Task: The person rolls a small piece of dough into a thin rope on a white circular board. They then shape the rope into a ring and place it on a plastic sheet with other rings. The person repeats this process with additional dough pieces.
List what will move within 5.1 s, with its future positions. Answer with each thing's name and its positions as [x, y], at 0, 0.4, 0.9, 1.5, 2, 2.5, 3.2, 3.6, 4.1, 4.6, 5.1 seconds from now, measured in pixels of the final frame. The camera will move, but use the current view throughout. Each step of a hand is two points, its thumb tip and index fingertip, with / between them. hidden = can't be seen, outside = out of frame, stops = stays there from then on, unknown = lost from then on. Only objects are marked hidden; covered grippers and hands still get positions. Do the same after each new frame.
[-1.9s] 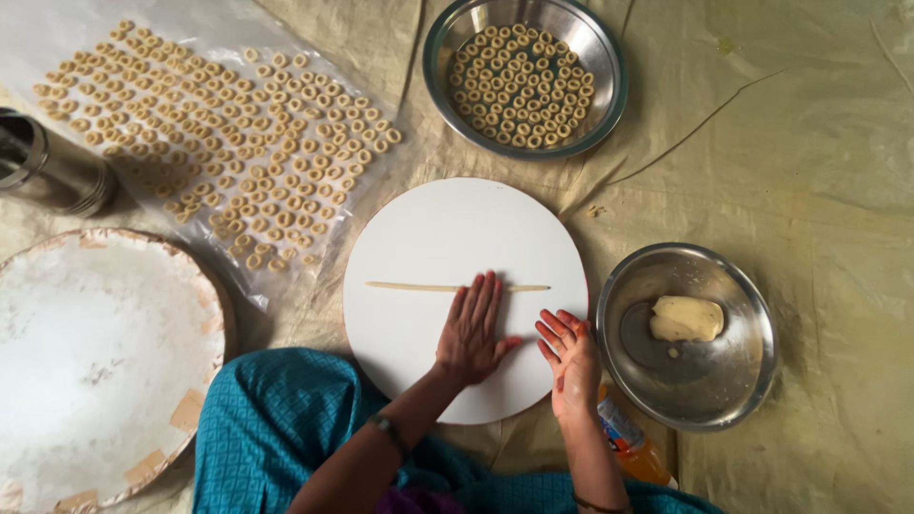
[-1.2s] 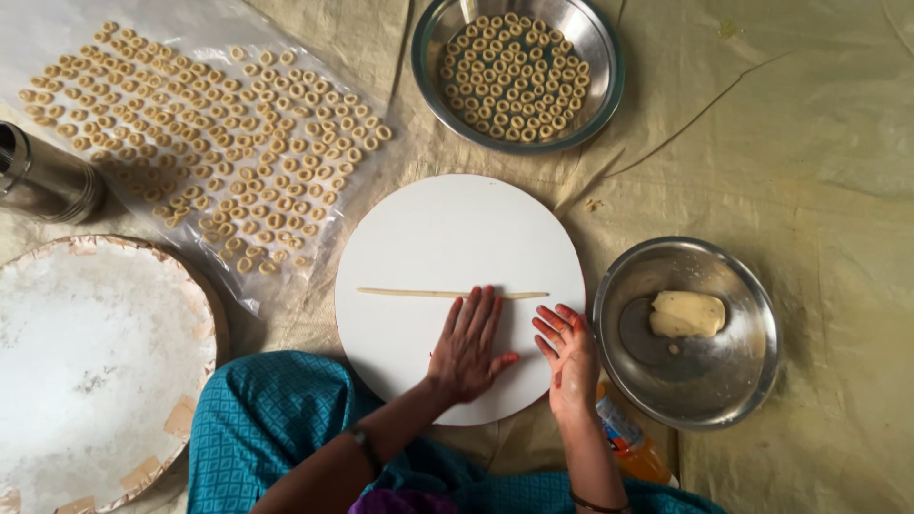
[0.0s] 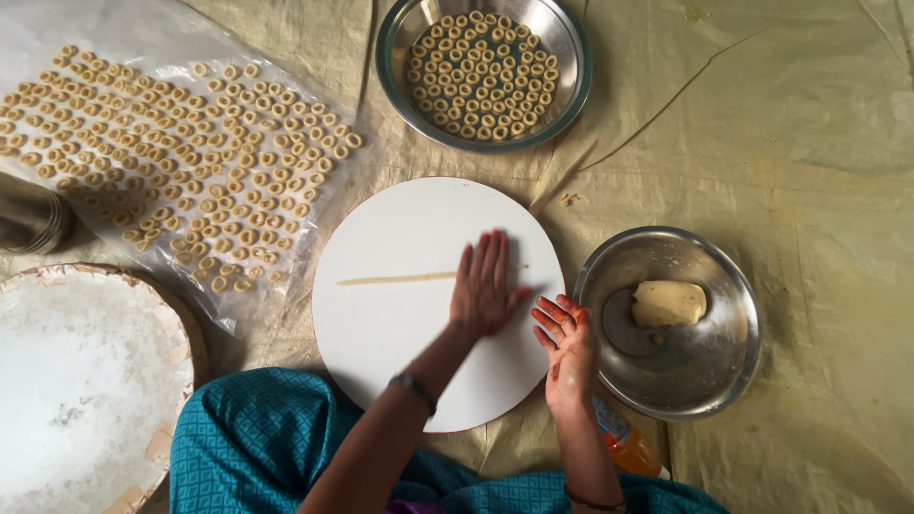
thin dough rope: [431, 276] [429, 281] [430, 278] [435, 307] [436, 252] [439, 289] [440, 290] [440, 263] [440, 286] [436, 256] [442, 291]
left hand: [528, 286]/[501, 236] [529, 305]/[506, 252] [540, 288]/[513, 238] [547, 363]/[528, 302] [512, 239]/[482, 193] [517, 334]/[488, 278] [525, 345]/[504, 287] [528, 282]/[506, 227] [499, 334]/[470, 280] [493, 261]/[464, 214] [482, 343]/[453, 290]
right hand: [586, 311]/[559, 301] [592, 306]/[558, 297] [612, 302]/[579, 291] [601, 299]/[567, 290] [599, 300]/[567, 290] [589, 295]/[558, 289] [585, 299]/[551, 293] [580, 298]/[548, 291] [577, 296]/[545, 291] stops

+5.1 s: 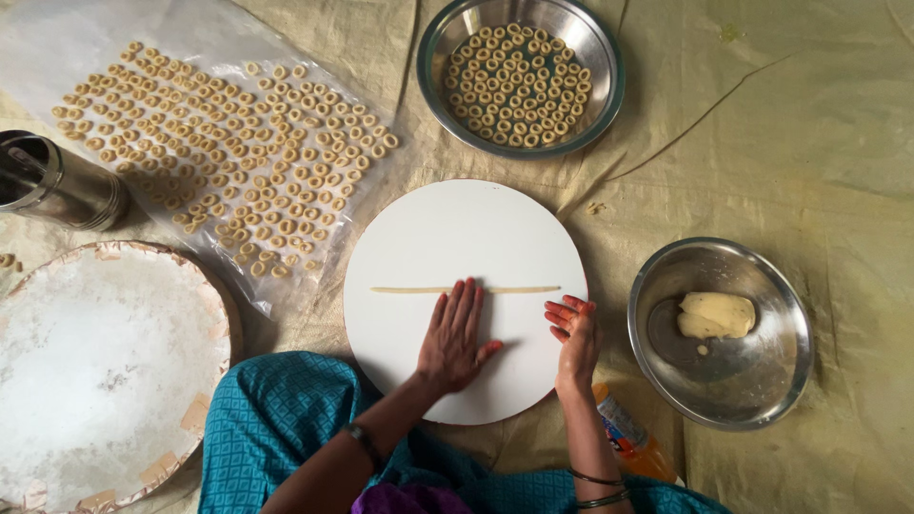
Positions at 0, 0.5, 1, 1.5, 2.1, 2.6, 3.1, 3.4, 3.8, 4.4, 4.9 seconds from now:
thin dough rope: [466, 290] [469, 255] [468, 287] [470, 252] [470, 265] [471, 287] [469, 249] [466, 255] [471, 280] [470, 250] [467, 260]
left hand: [502, 343]/[476, 290] [503, 256]/[472, 208] [478, 338]/[450, 283] [461, 268]/[428, 221] [464, 292]/[428, 245] [440, 331]/[406, 280] [441, 258]/[409, 210] [472, 286]/[442, 235] [473, 330]/[446, 277] [515, 277]/[484, 231] [516, 293]/[483, 245]

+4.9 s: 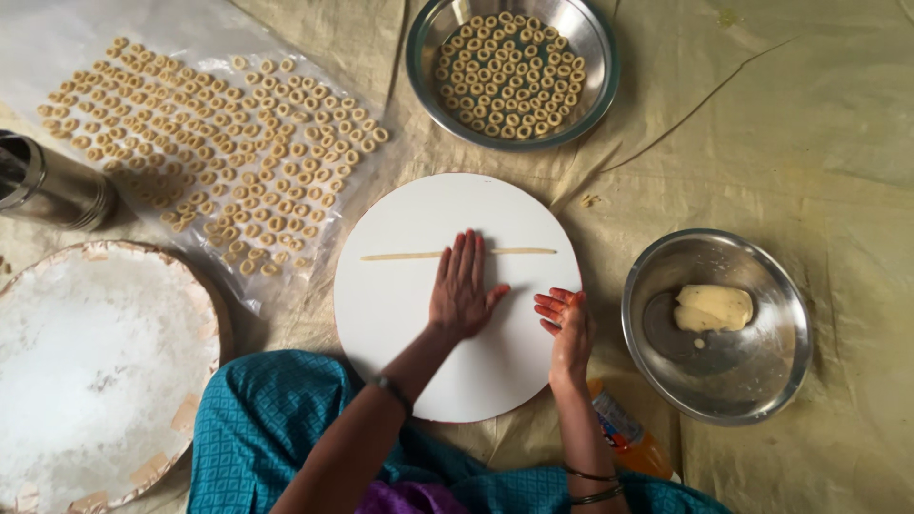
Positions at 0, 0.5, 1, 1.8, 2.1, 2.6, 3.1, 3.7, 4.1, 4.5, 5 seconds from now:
thin dough rope: [458, 253] [462, 250] [458, 260] [454, 265] [457, 247] [453, 273] [458, 260] [458, 260] [463, 274] [466, 276] [465, 267]
left hand: [508, 286]/[475, 238] [523, 290]/[501, 240] [534, 292]/[523, 244] [552, 302]/[536, 251] [562, 267]/[535, 218] [563, 316]/[538, 263] [564, 290]/[540, 239] [551, 270]/[520, 224] [557, 307]/[525, 256] [533, 306]/[503, 255] [536, 290]/[502, 240]
right hand: [584, 293]/[551, 292] [588, 291]/[555, 289] [591, 294]/[558, 288] [613, 293]/[578, 282] [615, 291]/[580, 282] [621, 294]/[587, 282] [618, 292]/[584, 283] [617, 291]/[583, 283] [615, 290]/[580, 283] stops

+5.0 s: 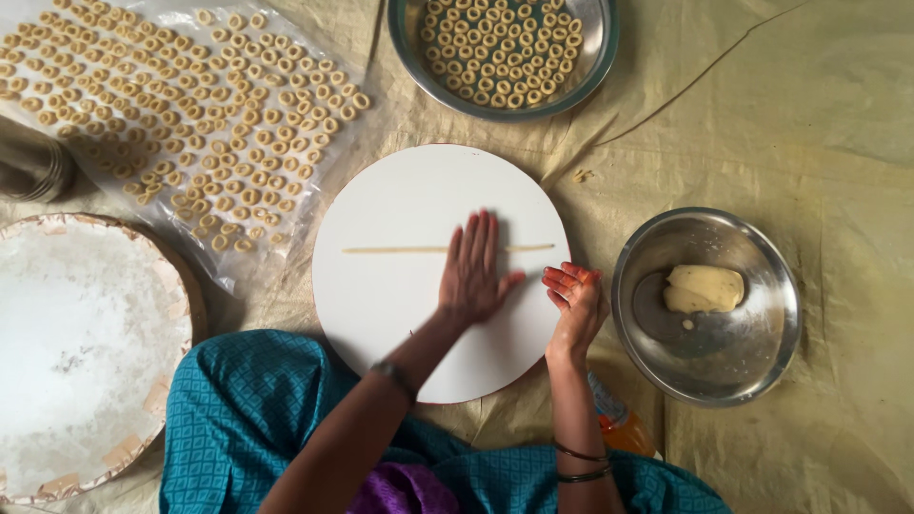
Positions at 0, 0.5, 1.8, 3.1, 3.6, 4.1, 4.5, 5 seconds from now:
thin dough rope: [448, 248] [450, 238] [451, 256] [451, 230] [448, 269] [450, 223] [452, 262] [451, 216]
left hand: [522, 273]/[487, 219] [523, 250]/[490, 196] [477, 302]/[445, 244] [445, 234]/[409, 187] [418, 314]/[388, 259] [410, 239]/[374, 187] [403, 304]/[375, 247] [424, 231]/[392, 175]
right hand: [599, 273]/[564, 267] [595, 274]/[562, 267] [584, 279]/[553, 273] [581, 279]/[548, 277] stops

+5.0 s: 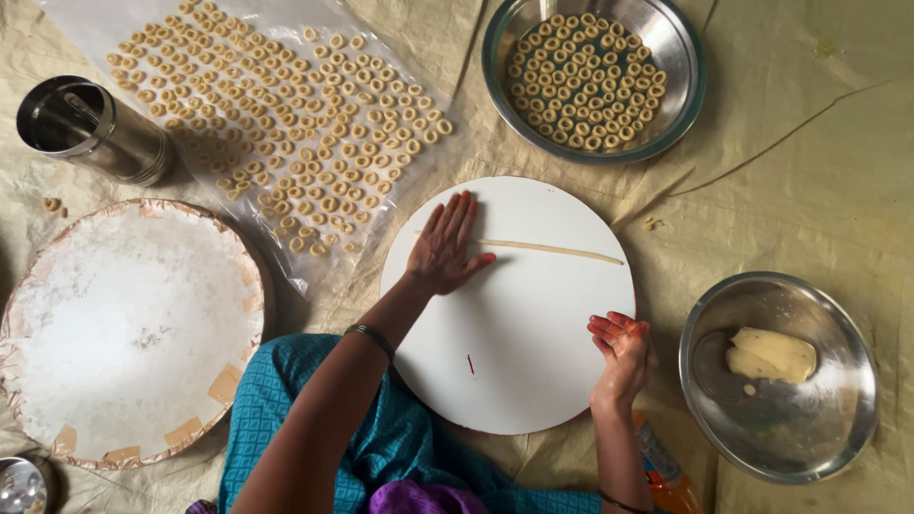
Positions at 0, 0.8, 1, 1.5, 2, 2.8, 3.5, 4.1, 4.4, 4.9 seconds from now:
thin dough rope: [521, 244] [518, 247] [517, 240] [516, 264] [517, 248] [517, 251] [514, 252] [510, 272] [513, 251] [513, 276]
left hand: [493, 256]/[468, 199] [502, 255]/[471, 200] [528, 265]/[498, 207] [523, 314]/[494, 255] [553, 282]/[527, 224] [579, 280]/[555, 225] [582, 284]/[554, 230] [592, 339]/[569, 280] [601, 292]/[579, 237] [609, 344]/[588, 285]
right hand: [646, 325]/[611, 317] [651, 328]/[615, 319] [651, 327]/[615, 317] [656, 327]/[619, 318] [659, 326]/[621, 315] [661, 324]/[623, 312] [677, 329]/[639, 315] stops

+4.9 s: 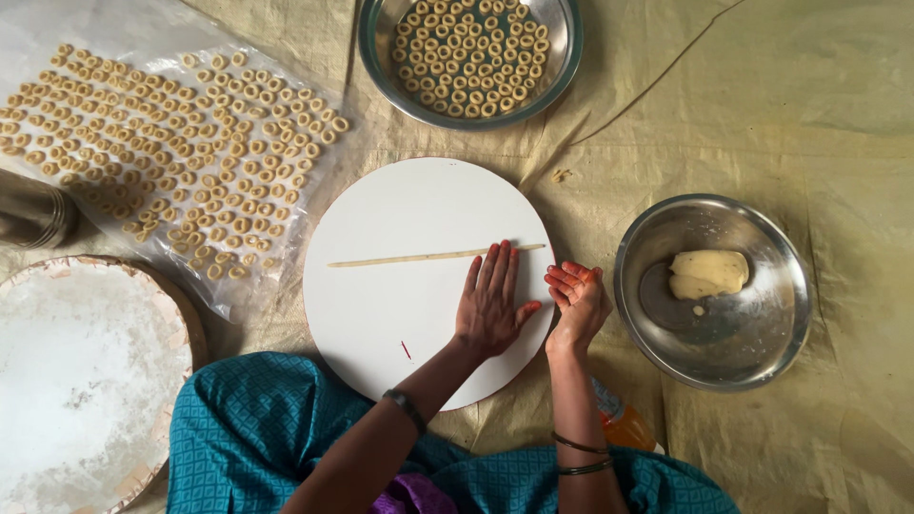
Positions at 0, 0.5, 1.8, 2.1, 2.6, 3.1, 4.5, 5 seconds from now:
thin dough rope: [436, 256] [438, 241] [439, 237] [438, 260] [438, 237] [437, 243] [440, 272] [439, 236]
left hand: [539, 301]/[509, 249] [549, 280]/[524, 228] [546, 254]/[516, 204] [535, 310]/[505, 255] [507, 254]/[472, 207] [506, 271]/[473, 222] [441, 324]/[411, 269] [419, 248]/[384, 201]
right hand: [601, 270]/[567, 266] [603, 271]/[571, 264] [606, 273]/[575, 266] [604, 270]/[570, 266] [602, 272]/[569, 267] [598, 271]/[566, 265] [581, 276]/[551, 274] [578, 279]/[551, 278]

